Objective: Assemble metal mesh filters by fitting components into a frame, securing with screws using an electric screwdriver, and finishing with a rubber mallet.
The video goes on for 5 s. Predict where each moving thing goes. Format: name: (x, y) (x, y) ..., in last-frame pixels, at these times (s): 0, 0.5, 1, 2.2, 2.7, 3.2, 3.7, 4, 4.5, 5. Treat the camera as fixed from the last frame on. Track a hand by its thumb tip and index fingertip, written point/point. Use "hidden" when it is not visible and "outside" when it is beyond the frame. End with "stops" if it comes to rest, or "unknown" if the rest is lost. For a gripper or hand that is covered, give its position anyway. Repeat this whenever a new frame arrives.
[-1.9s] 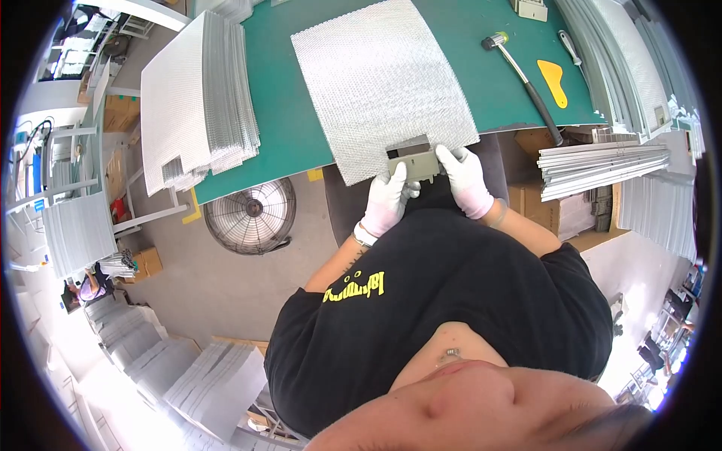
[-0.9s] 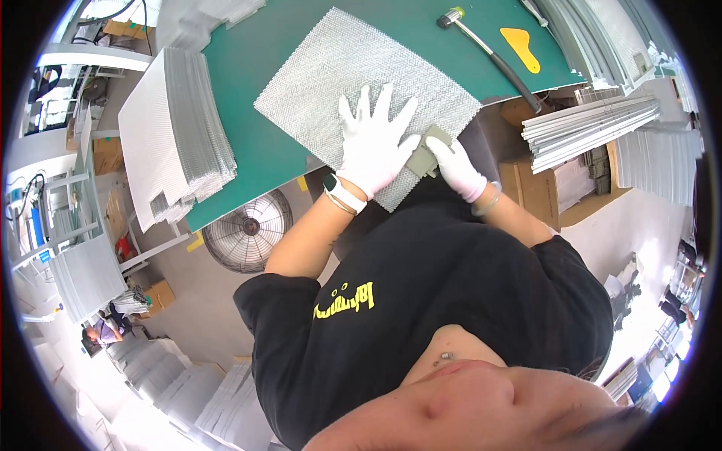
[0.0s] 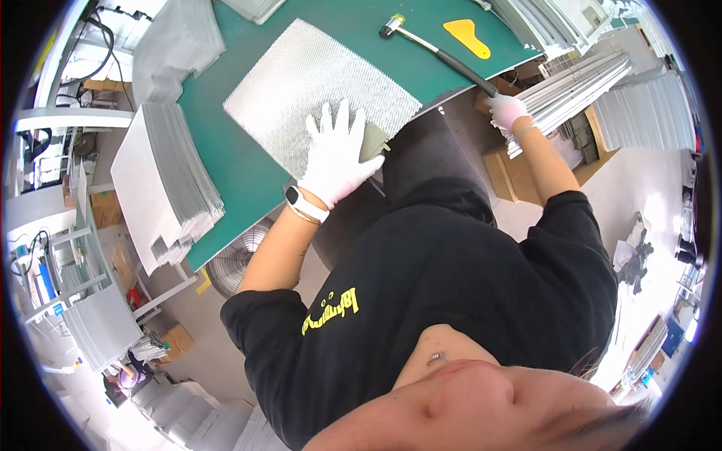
silver metal mesh sheet: (320, 99) (297, 89) (297, 89) (293, 84) (294, 95) (285, 84) (282, 79) stops
grey-green plastic latch: (373, 140) (329, 129) (329, 129) (326, 123) (288, 158) (294, 145) (304, 117) (301, 117) (300, 114) (305, 114)
bendable aluminium frame strip: (553, 92) (427, 192) (354, 218) (395, 111) stops
left hand: (370, 152)/(354, 109) (411, 193)/(413, 178) (174, 309)/(204, 290) (255, 101)/(229, 98) (335, 137)/(357, 121) (335, 116)/(343, 109) (345, 78)/(347, 69) (343, 77)/(346, 66) (357, 75)/(355, 68) (361, 72)/(360, 64)
right hand: (486, 109)/(482, 105) (439, 183)/(439, 178) (547, 96)/(524, 90) (336, 58)/(339, 41) (391, 129)/(387, 90) (406, 125)/(394, 92) (403, 127)/(392, 97) (401, 130)/(391, 100) (403, 127)/(396, 94) (403, 125)/(391, 98)

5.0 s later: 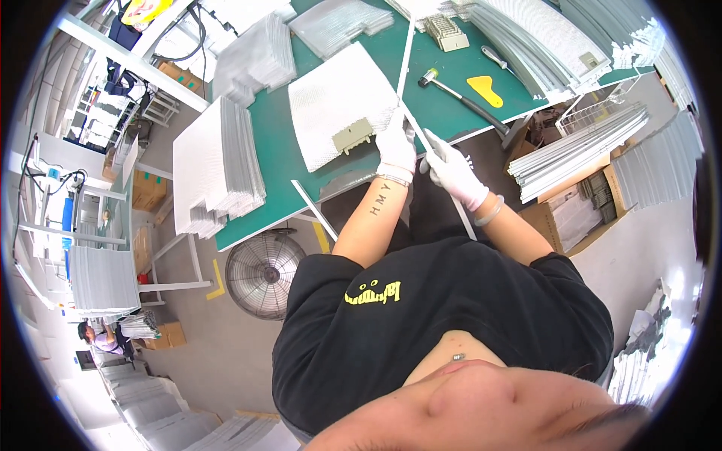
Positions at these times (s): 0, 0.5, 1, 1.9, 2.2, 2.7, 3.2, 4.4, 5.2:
silver metal mesh sheet: (341, 104) (345, 105) (340, 80) (243, 3) (249, 17) (247, 41) (276, 60) (291, 78) (292, 81)
grey-green plastic latch: (353, 135) (361, 141) (370, 133) (292, 72) (304, 87) (310, 112) (329, 128) (322, 133) (320, 133)
bendable aluminium frame strip: (428, 144) (446, 161) (455, 157) (393, 95) (395, 98) (389, 89) (392, 102) (379, 83) (377, 83)
left hand: (401, 111)/(402, 105) (337, 161)/(334, 153) (315, 168)/(300, 148) (229, 109)/(224, 108) (250, 125)/(245, 128) (227, 127)/(218, 121) (264, 144)/(260, 141) (231, 136)/(234, 161) (218, 144)/(204, 141)
right hand: (428, 155)/(422, 134) (400, 113)/(402, 114) (421, 104)/(420, 101) (351, 32)/(355, 25) (364, 51)/(361, 39) (363, 42)/(353, 26) (377, 69)/(369, 55) (374, 31)/(381, 31) (384, 38)/(393, 41)

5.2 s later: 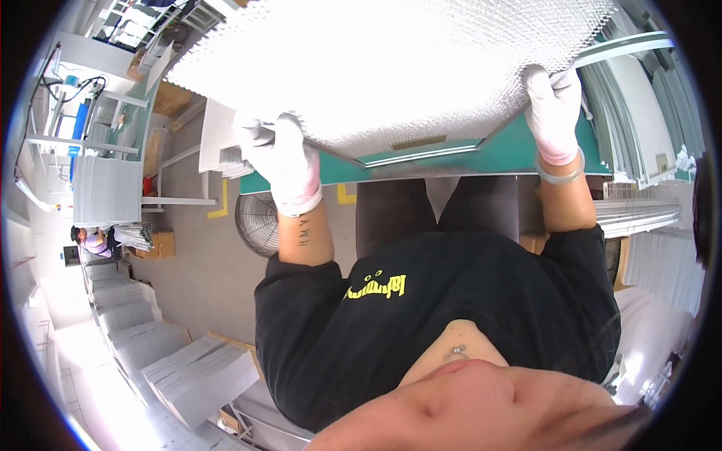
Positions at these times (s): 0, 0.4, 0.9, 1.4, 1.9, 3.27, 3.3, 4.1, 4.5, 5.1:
silver metal mesh sheet: (400, 62) (406, 53) (406, 54) (409, 65) (410, 82) (412, 70) (410, 70) (406, 83) (413, 87) (416, 90)
bendable aluminium frame strip: (504, 124) (507, 118) (509, 124) (504, 126) (505, 128) (501, 125) (499, 126) (497, 117) (500, 121) (526, 99)
left hand: (285, 109)/(268, 100) (293, 100)/(279, 94) (290, 110)/(275, 90) (303, 120)/(280, 99) (309, 138)/(295, 140) (295, 107)/(280, 86) (295, 107)/(280, 86) (301, 119)/(275, 101) (313, 113)/(297, 99) (365, 145)/(351, 115)
right hand: (521, 64)/(527, 71) (522, 60)/(527, 58) (527, 70)/(528, 58) (518, 78)/(533, 94) (523, 95)/(521, 73) (522, 54)/(529, 50) (521, 53)/(528, 47) (521, 65)/(522, 50) (523, 78)/(519, 47) (476, 118)/(475, 90)

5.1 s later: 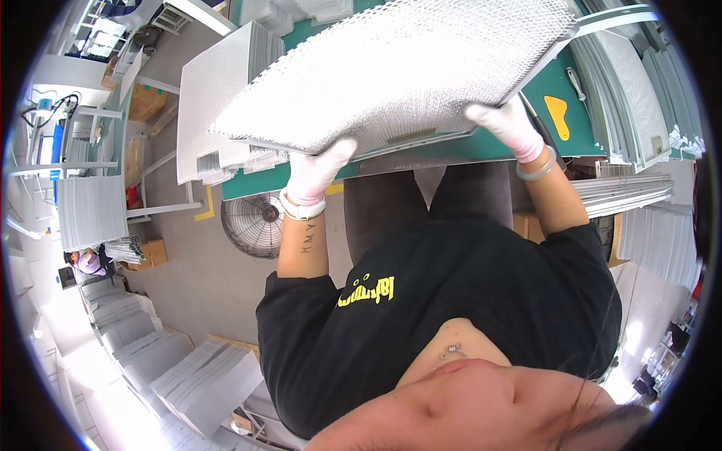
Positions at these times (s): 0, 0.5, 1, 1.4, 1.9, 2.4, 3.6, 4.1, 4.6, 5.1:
silver metal mesh sheet: (400, 77) (402, 83) (398, 85) (394, 86) (396, 90) (392, 87) (403, 92) (400, 89) (405, 100) (414, 124)
grey-green plastic latch: (411, 135) (406, 143) (409, 144) (411, 144) (412, 144) (412, 143) (417, 144) (424, 151) (414, 146) (413, 149)
bendable aluminium frame strip: (521, 83) (525, 102) (521, 99) (518, 94) (507, 103) (496, 111) (505, 112) (505, 125) (509, 124) (534, 126)
left hand: (348, 141)/(331, 109) (357, 143)/(345, 123) (356, 144)/(342, 126) (359, 144)/(345, 127) (355, 145)/(342, 127) (355, 147)/(343, 127) (257, 129)/(258, 125) (254, 125)/(256, 119) (284, 130)/(267, 111) (360, 166)/(357, 137)
right hand: (468, 104)/(464, 73) (457, 126)/(458, 93) (455, 127)/(455, 93) (454, 124)/(453, 92) (511, 84)/(503, 53) (515, 71)/(503, 41) (525, 59)/(522, 26) (512, 58)/(504, 29) (526, 82)/(525, 61) (478, 148)/(467, 113)

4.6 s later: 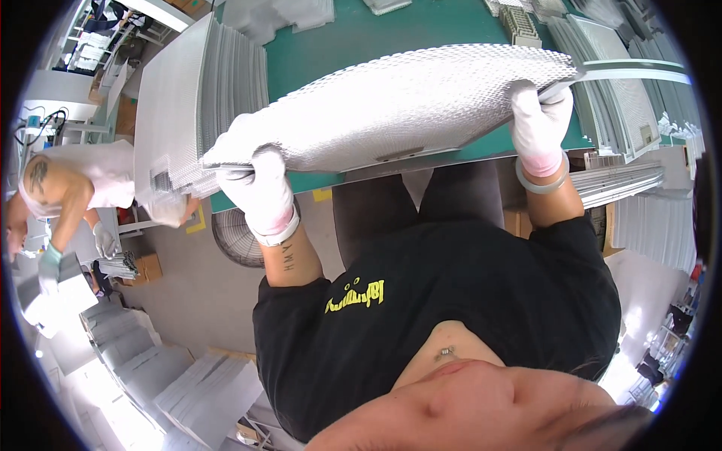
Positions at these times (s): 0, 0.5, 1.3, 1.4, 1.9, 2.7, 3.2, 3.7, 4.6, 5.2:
silver metal mesh sheet: (389, 108) (400, 129) (389, 152) (385, 140) (410, 207) (430, 248) (431, 254) (407, 177) (403, 198) (379, 101)
grey-green plastic latch: (399, 154) (400, 154) hidden hidden hidden (387, 163) (408, 165) hidden hidden (390, 164)
bendable aluminium frame strip: (496, 127) (522, 125) (505, 135) (519, 123) (491, 143) (499, 181) (506, 195) (619, 132) (487, 142) (488, 112)
left hand: (268, 143)/(250, 125) (348, 173)/(344, 144) (298, 224)/(287, 158) (267, 194)/(265, 161) (298, 264)/(290, 249) (315, 297)/(367, 285) (384, 233)/(406, 185) (276, 244)/(279, 223) (333, 227)/(340, 183) (273, 133)/(247, 108)
right hand: (513, 83)/(511, 62) (465, 149)/(453, 115) (490, 144)/(476, 114) (530, 129)/(504, 90) (558, 191)/(551, 166) (536, 261)/(547, 244) (529, 271)/(544, 257) (552, 155)/(529, 151) (539, 137)/(534, 131) (510, 35)/(507, 33)

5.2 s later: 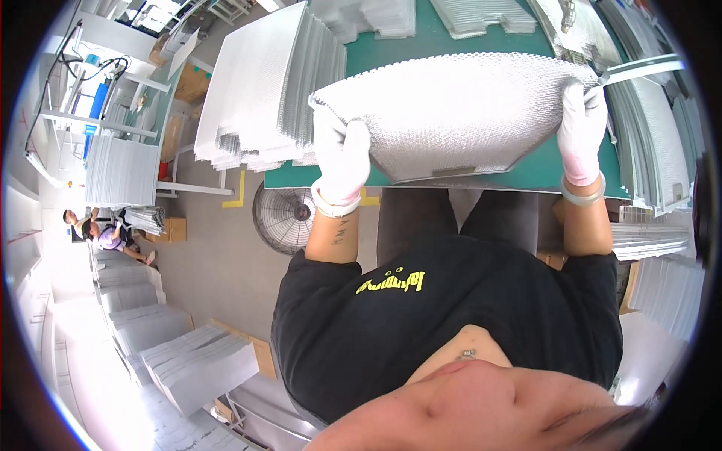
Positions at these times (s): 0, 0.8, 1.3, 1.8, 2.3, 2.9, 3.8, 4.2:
silver metal mesh sheet: (453, 115) (456, 121) (461, 110) (455, 87) (456, 103) (429, 100) (439, 113) (445, 106)
grey-green plastic latch: (453, 171) (466, 176) (472, 174) (476, 169) (480, 165) (459, 165) (461, 166) hidden
bendable aluminium frame strip: (541, 141) (541, 153) (542, 153) (523, 104) (534, 109) (512, 103) (534, 122) (540, 114)
left hand: (355, 123)/(335, 95) (357, 132)/(344, 96) (366, 108)/(342, 87) (356, 106)/(329, 92) (428, 97)/(393, 75) (401, 116)/(374, 88) (336, 146)/(307, 109) (339, 136)/(298, 109)
right hand: (566, 77)/(563, 76) (535, 102)/(554, 61) (532, 81)/(554, 53) (476, 243)/(475, 233) (490, 251)/(487, 240) (513, 237)/(513, 227) (495, 245)/(496, 234) (503, 239)/(504, 227)

